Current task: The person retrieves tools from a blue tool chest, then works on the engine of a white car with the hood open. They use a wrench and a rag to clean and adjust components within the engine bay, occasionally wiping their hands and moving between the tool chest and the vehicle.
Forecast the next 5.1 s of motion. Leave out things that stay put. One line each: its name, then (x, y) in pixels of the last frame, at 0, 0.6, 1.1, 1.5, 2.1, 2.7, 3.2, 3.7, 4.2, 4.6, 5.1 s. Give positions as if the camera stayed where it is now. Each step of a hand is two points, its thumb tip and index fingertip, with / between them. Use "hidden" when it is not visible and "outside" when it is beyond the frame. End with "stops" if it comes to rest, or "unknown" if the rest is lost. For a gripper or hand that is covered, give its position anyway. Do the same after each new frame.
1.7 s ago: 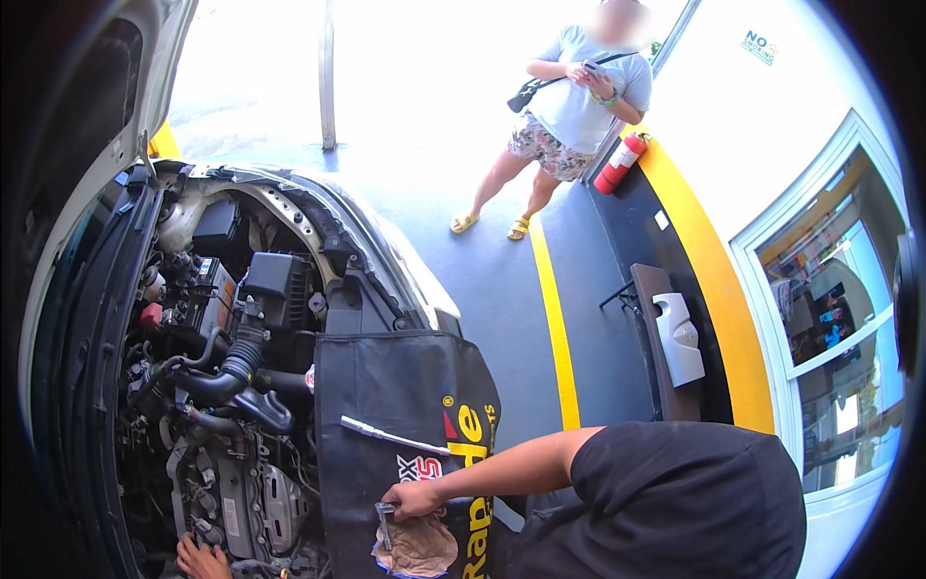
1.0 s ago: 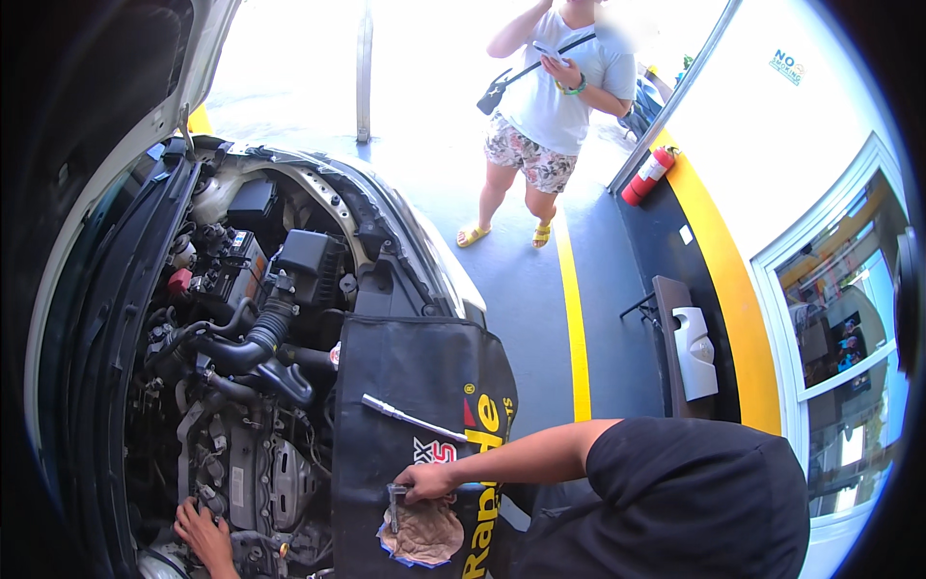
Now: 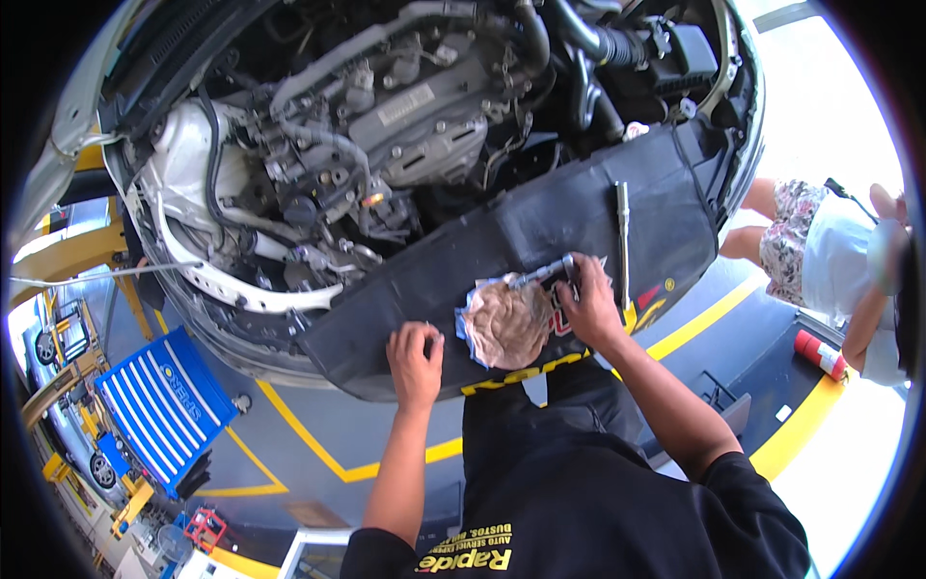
black ignition coil: (357, 96) (357, 96) (357, 96) (357, 96) (357, 96) (357, 96) (357, 96) (359, 97) (362, 94) (361, 97) (359, 68)
left hand: (442, 340)/(432, 337) (353, 139)/(339, 126) (356, 119)/(352, 68) (346, 118)/(355, 61) (342, 118)/(347, 93) (368, 171)/(368, 137) (464, 306)/(451, 274) (471, 303)/(456, 274) stops
right hand: (565, 284)/(574, 255) (558, 235)/(572, 241) (548, 232)/(556, 238) (547, 235)/(554, 240) (544, 238)/(558, 247) (545, 237)/(557, 244) (415, 102)/(405, 92) (381, 102)/(381, 97) (387, 111)/(369, 98) (391, 104)/(376, 92) (378, 75)/(359, 67)

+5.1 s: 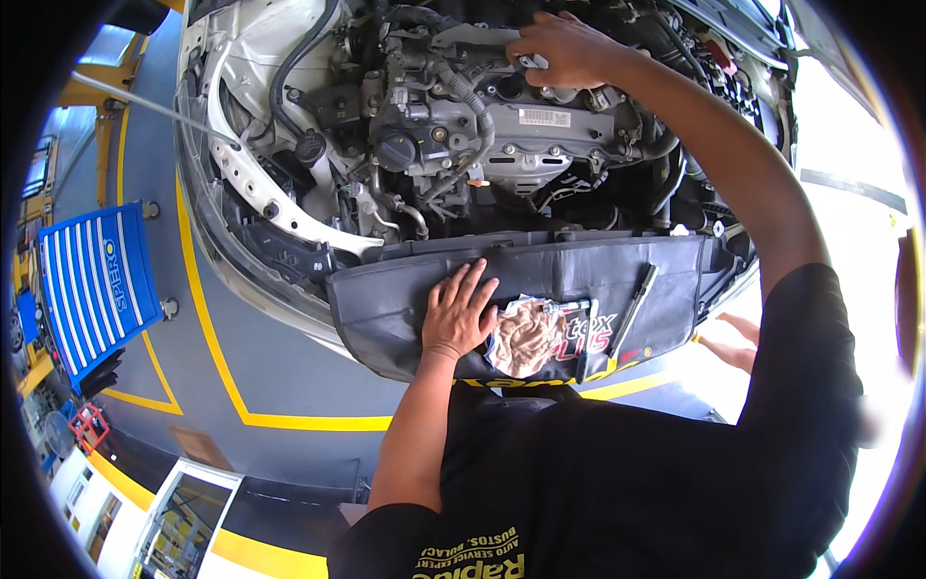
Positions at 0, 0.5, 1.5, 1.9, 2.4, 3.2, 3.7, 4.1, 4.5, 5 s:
black ignition coil: (530, 61) (531, 61) (486, 60) (476, 31) (451, 33) (509, 49) (516, 44) (520, 33) (506, 31) (511, 36)
left hand: (492, 310)/(493, 279) (489, 286)/(485, 255) (494, 71)/(475, 56) (476, 49)/(459, 30) (466, 38)/(454, 24) (477, 34)/(467, 14) (521, 59)/(525, 26) (531, 53)/(531, 14) (523, 50)/(502, 18) (520, 49)/(513, 24)
right hand: (536, 76)/(521, 56) (534, 78)/(520, 61) (507, 74)/(489, 45) (478, 48)/(465, 12) (469, 36)/(469, 12) (596, 75)/(594, 59) (556, 58)/(562, 39) (541, 57)/(552, 42) (530, 56)/(543, 42) (527, 57)/(530, 37)

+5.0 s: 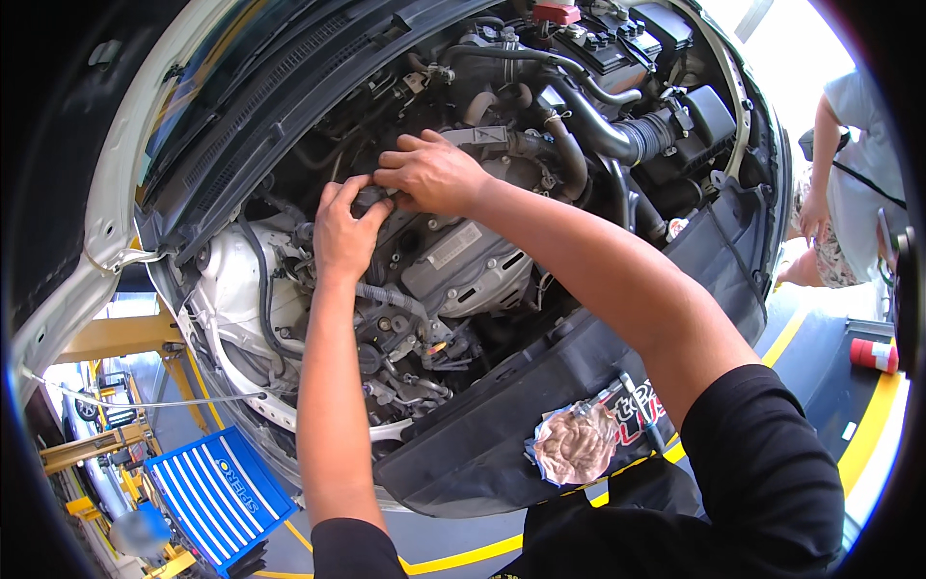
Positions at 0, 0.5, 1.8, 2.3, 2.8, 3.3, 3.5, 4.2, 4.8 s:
ratchet wrench with blue handle: (644, 411) (644, 411) (640, 412) (641, 408) (705, 380) (749, 386) (782, 374) (736, 427) (535, 561)
chrome extension bar: (683, 372) (683, 372) (683, 372) (683, 372) (683, 372) (691, 371) (734, 340) (668, 432) (480, 494)
small chrome socket: hidden hidden (589, 405) (602, 392) (647, 379) hidden hidden hidden hidden
left hand: (389, 203)/(367, 185) (378, 200)/(365, 166) (551, 450)/(549, 437) (602, 420)/(600, 396) (640, 389)/(638, 374) (673, 367)/(680, 364) (703, 348)/(715, 333) (651, 411)/(663, 396) (487, 450)/(537, 431)
right hand: (401, 202)/(386, 185) (403, 196)/(393, 174) (636, 409)/(642, 383) (627, 397)/(632, 375) (686, 373)/(691, 344) (735, 364)/(733, 344) (759, 370)/(758, 344) (712, 383)/(704, 351) (588, 435)/(547, 414)

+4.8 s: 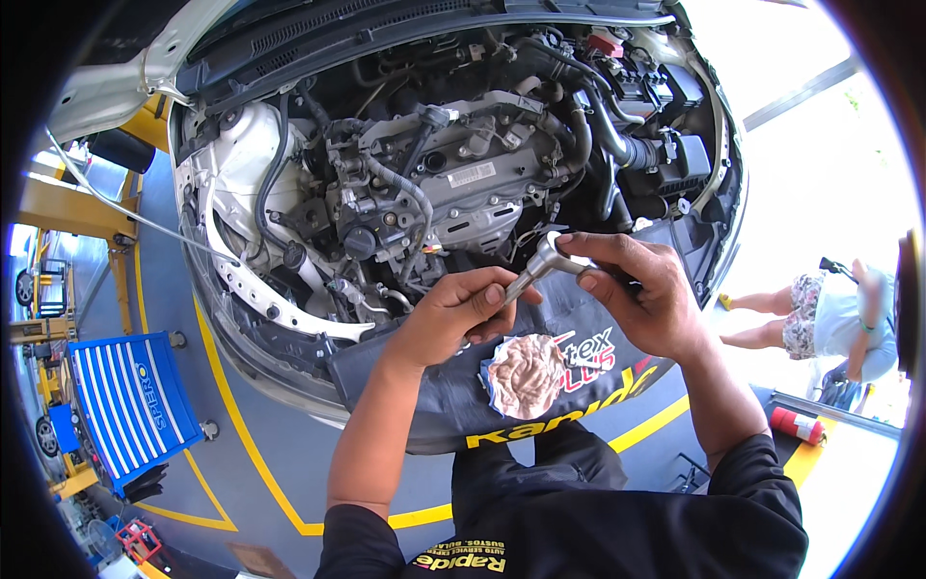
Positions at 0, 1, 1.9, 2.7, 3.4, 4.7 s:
ratchet wrench with blue handle: (600, 271) (474, 117) (465, 196) (486, 149) (494, 145) outside
chrome extension bar: (518, 284) (438, 128) (440, 154) hidden hidden outside
left hand: (504, 284)/(533, 296) (441, 128)/(439, 117) (430, 152)/(439, 124) (439, 157)/(439, 137) (422, 161)/(430, 132) outside
right hand: (587, 280)/(568, 243) (461, 120)/(450, 87) (453, 170)/(447, 155) (463, 147)/(470, 137) (462, 147)/(457, 140) outside

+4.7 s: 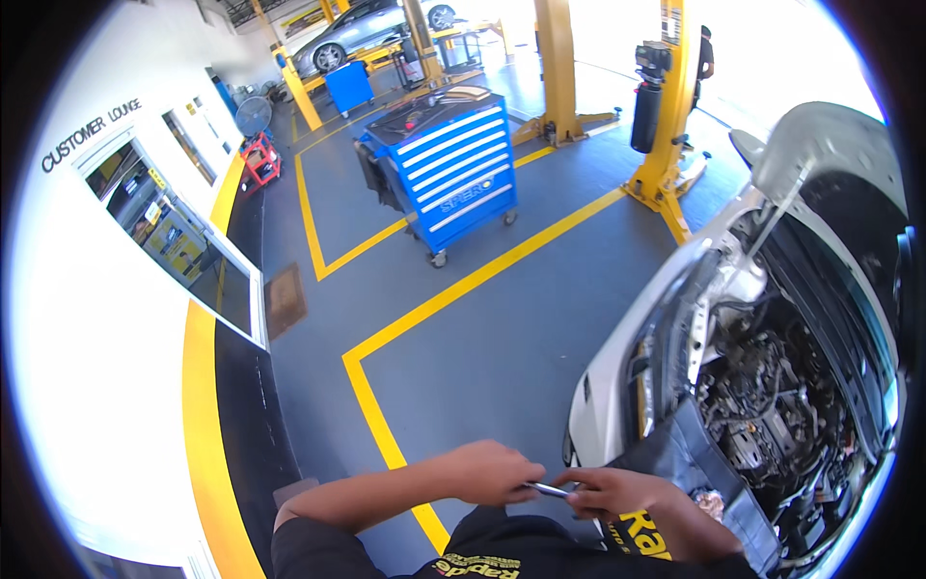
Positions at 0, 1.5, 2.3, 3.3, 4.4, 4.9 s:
ratchet wrench with blue handle: (593, 501) (513, 188) (512, 190) (522, 203) (520, 210) (543, 221)
chrome extension bar: (548, 489) (517, 185) (516, 189) (528, 200) (529, 206) (543, 215)
long chrome spark plug socket: hidden (511, 185) (510, 188) (524, 196) (528, 200) (539, 203)
blue socket drawer: (466, 194) (462, 190) (462, 183) (495, 195) (482, 201) (495, 165)
left hand: (535, 496)/(520, 484) (435, 216)/(439, 221) (431, 212)/(435, 213) (470, 239)/(473, 249) (483, 240)/(484, 244) (521, 201)/(523, 208)
right hand: (567, 494)/(551, 488) (513, 182)/(521, 189) (513, 185)/(519, 192) (526, 197)/(531, 202) (526, 203)/(532, 209) (540, 212)/(545, 220)

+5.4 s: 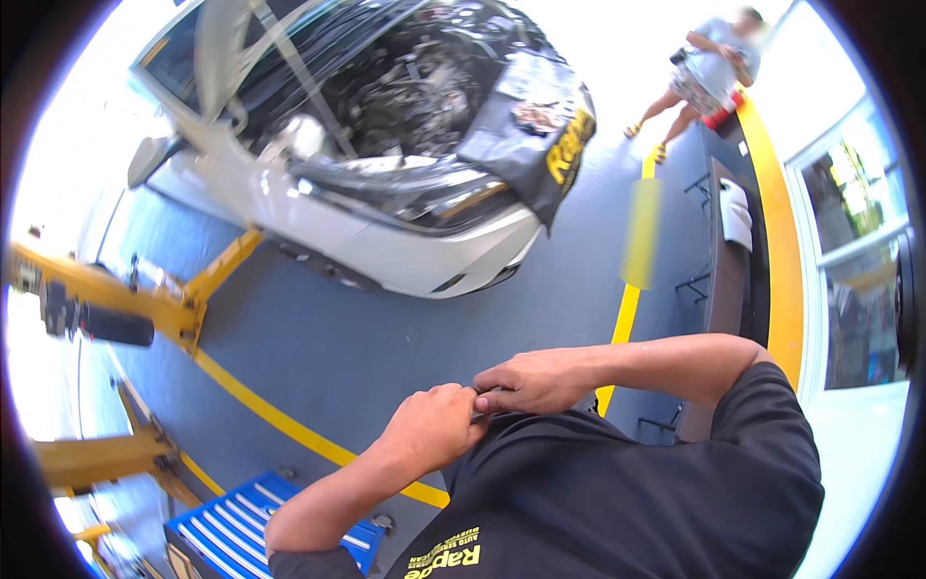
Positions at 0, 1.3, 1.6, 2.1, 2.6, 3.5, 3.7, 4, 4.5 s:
ratchet wrench with blue handle: hidden (692, 102) (643, 80) (611, 48) (591, 63) (440, 42) (448, 43) (445, 51) (439, 75)
chrome extension bar: (482, 405) (675, 88) (614, 74) (587, 43) (551, 75) (416, 51) (416, 52) (414, 54) hidden
long chrome spark plug socket: hidden hidden (525, 86) (555, 47) (520, 94) (438, 65) (419, 60) (419, 61) hidden
left hand: (488, 419)/(465, 414) (538, 121)/(527, 106) (511, 66)/(508, 71) (521, 28)/(530, 32) (495, 88)/(503, 88) (415, 55)/(410, 52) (416, 58)/(410, 56) (411, 60)/(406, 56) (444, 72)/(445, 86)
right hand: (482, 406)/(482, 403) (680, 86)/(673, 97) (633, 77)/(624, 79) (605, 49)/(583, 41) (564, 55)/(555, 65) (421, 44)/(418, 43) (421, 43)/(417, 42) (417, 44)/(411, 48) (416, 65)/(411, 65)

